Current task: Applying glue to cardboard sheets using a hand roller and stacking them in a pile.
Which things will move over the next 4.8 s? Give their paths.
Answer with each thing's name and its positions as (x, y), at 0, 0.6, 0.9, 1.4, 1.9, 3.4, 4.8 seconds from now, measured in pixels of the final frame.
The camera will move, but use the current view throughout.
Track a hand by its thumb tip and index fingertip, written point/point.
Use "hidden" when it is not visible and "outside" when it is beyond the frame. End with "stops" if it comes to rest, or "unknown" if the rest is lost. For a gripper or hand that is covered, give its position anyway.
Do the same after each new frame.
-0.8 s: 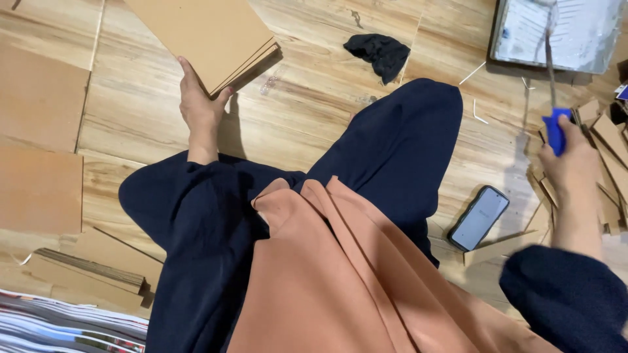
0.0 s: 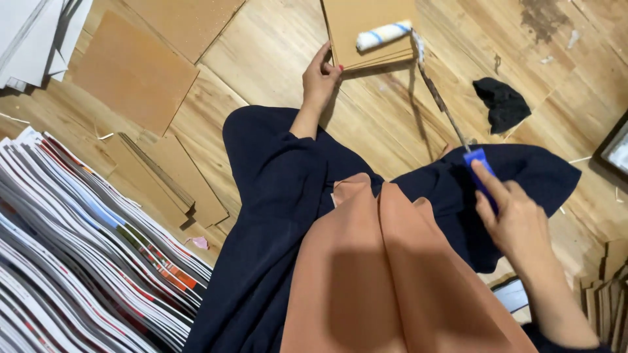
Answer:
paint roller with blue handle: (444, 108) (435, 108) (412, 46) (392, 35) (408, 95) (456, 95) (438, 45)
left hand: (339, 67)/(329, 41) (341, 69)/(333, 61) (341, 66)/(333, 63) (339, 72)/(331, 67) (278, 71)/(282, 62) (334, 74)/(327, 53) (337, 72)/(325, 54)
right hand: (478, 198)/(478, 161) (477, 205)/(473, 167) (445, 124)/(436, 87) (419, 109)/(414, 77) (445, 177)/(440, 140) (479, 184)/(480, 149) (462, 135)/(459, 95)

